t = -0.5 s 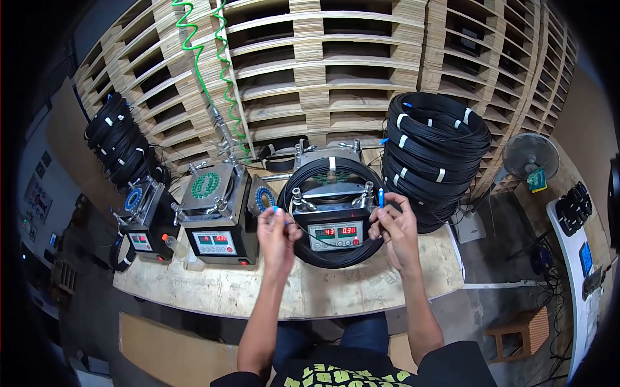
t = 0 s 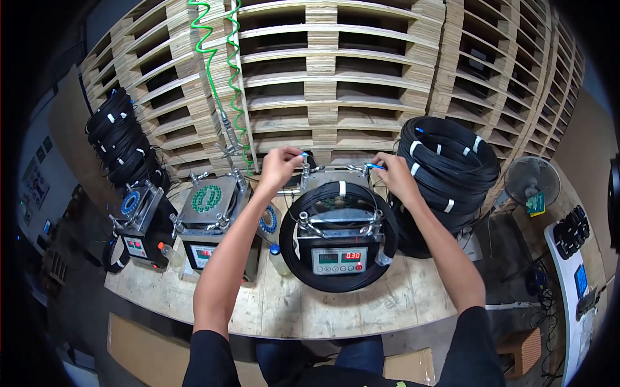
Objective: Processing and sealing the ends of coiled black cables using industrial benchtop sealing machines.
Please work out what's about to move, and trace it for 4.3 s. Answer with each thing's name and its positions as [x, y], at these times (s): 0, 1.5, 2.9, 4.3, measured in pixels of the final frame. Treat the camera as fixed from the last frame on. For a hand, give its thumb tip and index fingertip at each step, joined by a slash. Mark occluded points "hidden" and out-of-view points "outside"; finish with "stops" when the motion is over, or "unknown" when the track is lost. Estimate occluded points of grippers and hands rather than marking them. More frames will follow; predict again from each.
left hand: [302, 160]/[301, 156] [327, 180]/[333, 177] [352, 170]/[344, 178] [350, 166]/[344, 164]
right hand: [375, 170]/[376, 163] [349, 187]/[348, 183] [353, 164]/[357, 157] [371, 158]/[369, 170]

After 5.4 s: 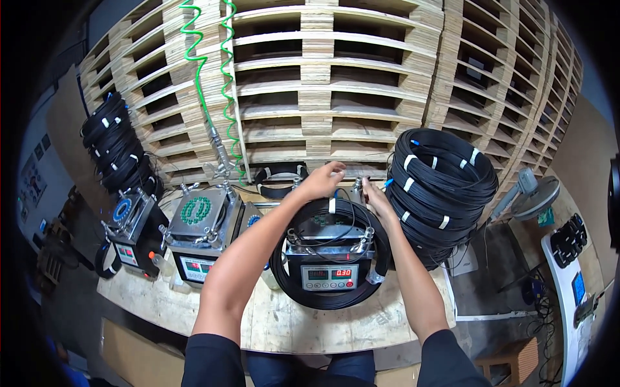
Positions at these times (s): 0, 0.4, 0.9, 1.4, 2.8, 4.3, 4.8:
metal clamp lever: [295, 239] [295, 239] [295, 239] [295, 239] [295, 239] [286, 244] [284, 245]
left hand: [341, 171]/[343, 169] [287, 165]/[295, 171] [290, 159]/[305, 167] [291, 173]/[293, 181] [292, 174]/[298, 181] [291, 254]/[277, 250] [289, 249]/[272, 246]
right hand: [365, 180]/[359, 189] [352, 196]/[366, 186] stops

